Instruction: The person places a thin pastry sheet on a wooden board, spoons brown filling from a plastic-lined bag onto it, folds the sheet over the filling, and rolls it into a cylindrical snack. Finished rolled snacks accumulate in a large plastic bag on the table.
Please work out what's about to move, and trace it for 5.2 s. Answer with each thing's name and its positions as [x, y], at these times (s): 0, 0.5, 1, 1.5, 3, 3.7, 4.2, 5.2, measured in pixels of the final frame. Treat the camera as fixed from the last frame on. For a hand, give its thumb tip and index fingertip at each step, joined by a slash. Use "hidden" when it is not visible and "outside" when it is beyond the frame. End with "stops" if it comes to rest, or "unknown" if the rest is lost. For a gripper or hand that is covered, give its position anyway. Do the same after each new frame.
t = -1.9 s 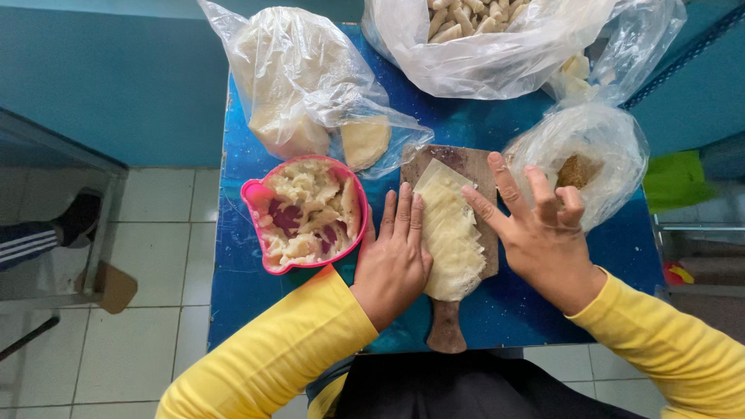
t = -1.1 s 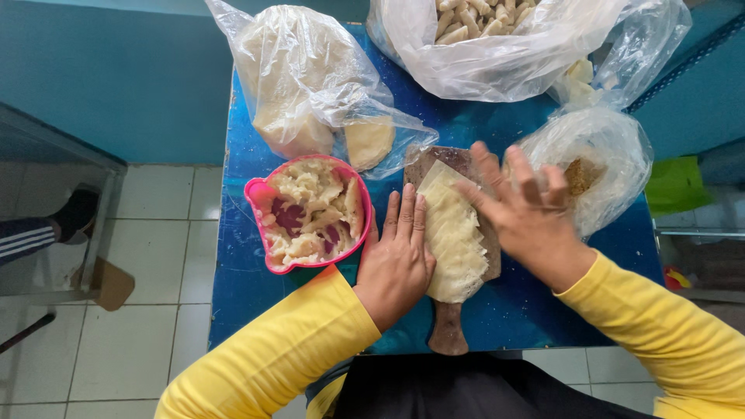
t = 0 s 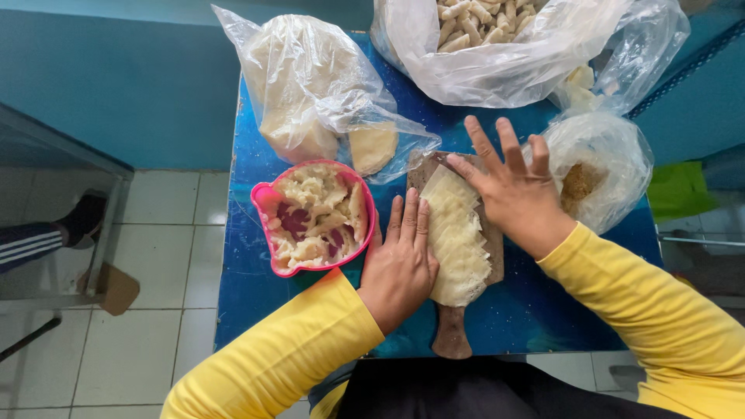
cream plastic spoon: [556, 194] [556, 194] [556, 194] [556, 194] hidden [562, 166] [574, 191] [481, 279]
left hand: [430, 253]/[420, 201] [432, 249]/[423, 199] [427, 245]/[418, 195] [426, 246]/[417, 195] [415, 205]/[405, 159] [417, 225]/[410, 187] [432, 275]/[416, 274] [428, 285]/[416, 277]
right hand: [485, 180]/[454, 157] [472, 253]/[452, 212] [501, 293]/[471, 267] [498, 295]/[458, 285] [525, 173]/[528, 166] [558, 163]/[559, 157] [591, 186]/[578, 185] [501, 295]/[495, 288]

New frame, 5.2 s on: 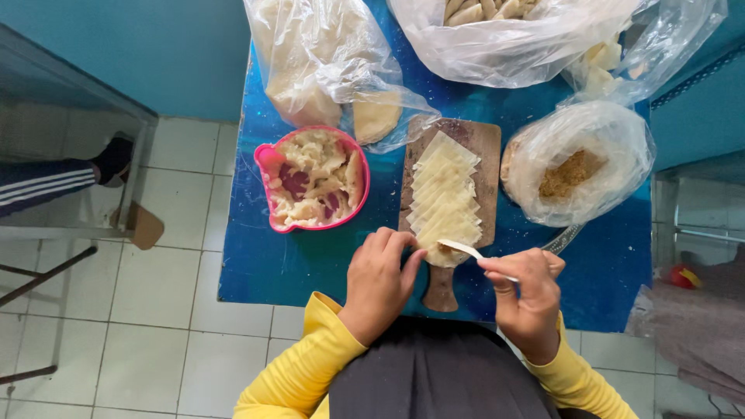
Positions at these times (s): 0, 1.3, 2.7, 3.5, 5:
cream plastic spoon: [471, 253] [585, 185] stops
left hand: [423, 252]/[412, 244] [422, 256]/[419, 249] [428, 260]/[443, 232] [422, 272]/[431, 255] [425, 247]/[431, 240]
right hand: [490, 269]/[485, 262] [463, 265]/[473, 259] [454, 259]/[470, 233] [451, 281]/[443, 256] [446, 248]/[449, 245]

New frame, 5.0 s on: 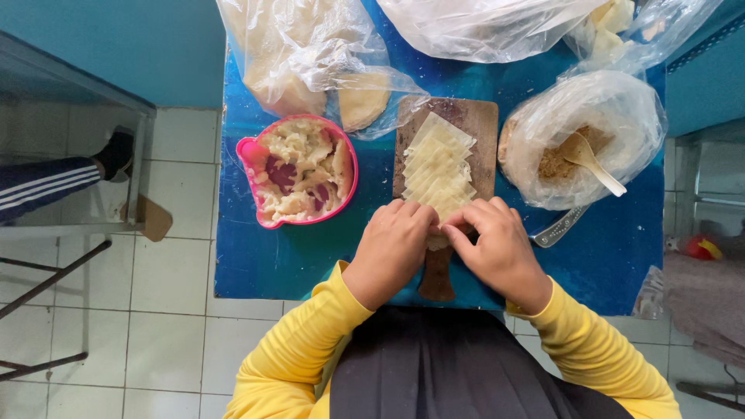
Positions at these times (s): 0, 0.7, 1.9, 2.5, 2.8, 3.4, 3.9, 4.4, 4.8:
cream plastic spoon: [591, 163] [591, 163] [591, 163] [591, 163] [591, 163] [591, 163] [584, 150] [612, 172] [491, 214]
thin pastry sheet: [439, 230] [438, 225] [437, 208] [437, 203] [447, 210] [507, 19] hidden hidden hidden
left hand: [425, 231]/[432, 224] [424, 232]/[431, 223] [420, 225]/[428, 209] [422, 221]/[420, 193] [432, 225]/[433, 196] [476, 36]/outside [451, 182]/[457, 139] [417, 228]/[408, 222] [423, 228]/[414, 223]
right hand: [448, 231]/[451, 228] [449, 227]/[446, 223] [449, 213]/[441, 205] [452, 202]/[445, 184] [462, 206]/[461, 186] [563, 185]/[605, 161] [590, 140]/[585, 135] [655, 168]/[639, 166] [515, 217]/[506, 208]

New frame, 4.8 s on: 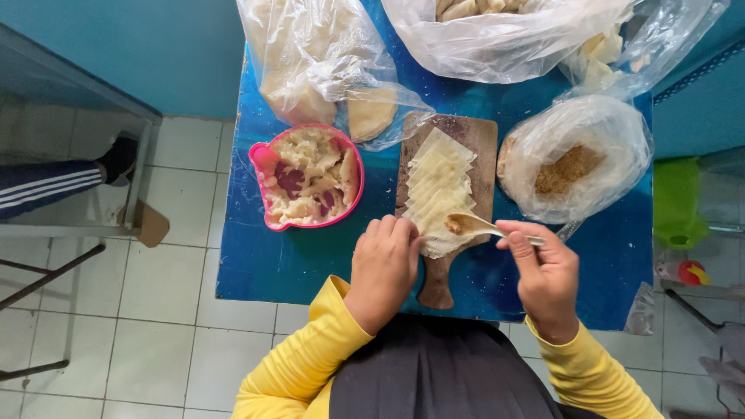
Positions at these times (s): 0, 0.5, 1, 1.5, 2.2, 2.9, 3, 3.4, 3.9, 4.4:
cream plastic spoon: [489, 228] [480, 234] [611, 189] [582, 182] stops
thin pastry sheet: [439, 239] [439, 239] [448, 235] [456, 232] [454, 231] [442, 231] [441, 231] [447, 238] [447, 228] [449, 227]
left hand: [422, 240]/[413, 235] [422, 237]/[413, 232] [427, 246]/[428, 240] [439, 237]/[440, 215] [440, 239]/[436, 234] [427, 246]/[423, 229] [423, 244]/[420, 227] [425, 261]/[442, 236] [433, 233]/[431, 227] [431, 228]/[430, 222]
right hand: [511, 233]/[502, 224] [497, 243]/[492, 231] [629, 205]/[626, 199] [472, 239]/[478, 233] [463, 245]/[470, 224] [455, 246]/[463, 221] [455, 245]/[462, 224] [465, 248]/[453, 233] [455, 238]/[456, 229] [446, 237]/[454, 228]

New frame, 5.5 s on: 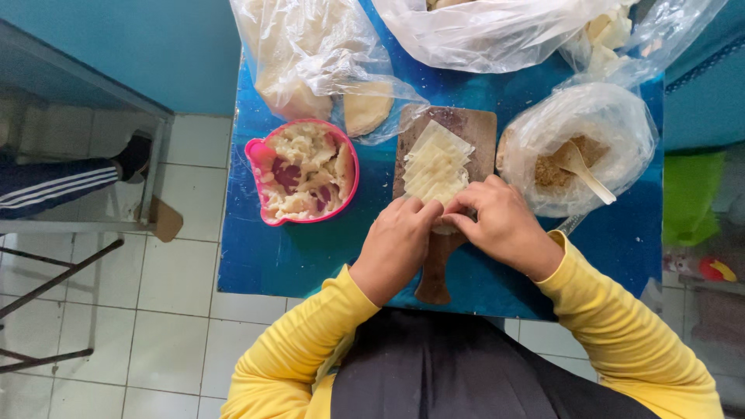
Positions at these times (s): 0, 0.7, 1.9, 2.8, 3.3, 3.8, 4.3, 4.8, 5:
thin pastry sheet: [443, 218] [438, 223] [437, 216] [425, 210] [443, 179] [439, 202] [429, 213] [351, 247] [349, 249]
left hand: [427, 228]/[433, 218] [424, 237]/[432, 225] [421, 226]/[429, 211] [421, 221]/[418, 198] [420, 218]/[418, 210] [435, 214]/[438, 190] [426, 221]/[413, 212] [348, 251]/[349, 236] [346, 248]/[346, 225]
right hand: [450, 219]/[453, 214] [446, 224]/[446, 222] [446, 216]/[442, 210] [443, 217]/[431, 199] [448, 188]/[444, 175] [451, 207]/[442, 190] [475, 190]/[443, 185] [403, 208]/[385, 185] [392, 201]/[376, 185]

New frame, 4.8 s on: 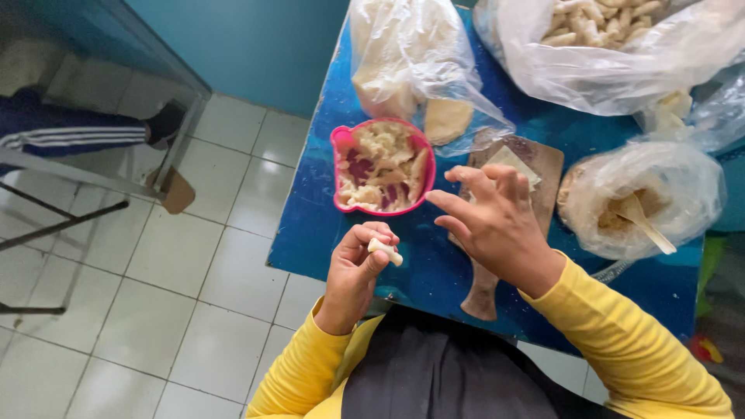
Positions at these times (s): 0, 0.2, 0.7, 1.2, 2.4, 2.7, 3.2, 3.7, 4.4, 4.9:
thin pastry sheet: [385, 251] [383, 253] [399, 245] [404, 246] [392, 226] [388, 215] [401, 225] [407, 231] [414, 240] [417, 242]
left hand: [383, 254]/[383, 240] [382, 251]/[383, 229] [392, 248]/[394, 213] [398, 248]/[393, 214] [387, 230]/[381, 209] [383, 221]/[375, 198] [396, 232]/[384, 199] [402, 238]/[391, 201] [410, 245]/[401, 203] [413, 249]/[402, 205]
right hand: [442, 224]/[433, 198] [430, 215]/[419, 197] [435, 219]/[434, 202] [436, 269]/[399, 250] [430, 220]/[427, 208] [431, 229]/[421, 208] [458, 236]/[412, 227] [459, 246]/[420, 248] [482, 239]/[420, 233] [472, 259]/[420, 260]

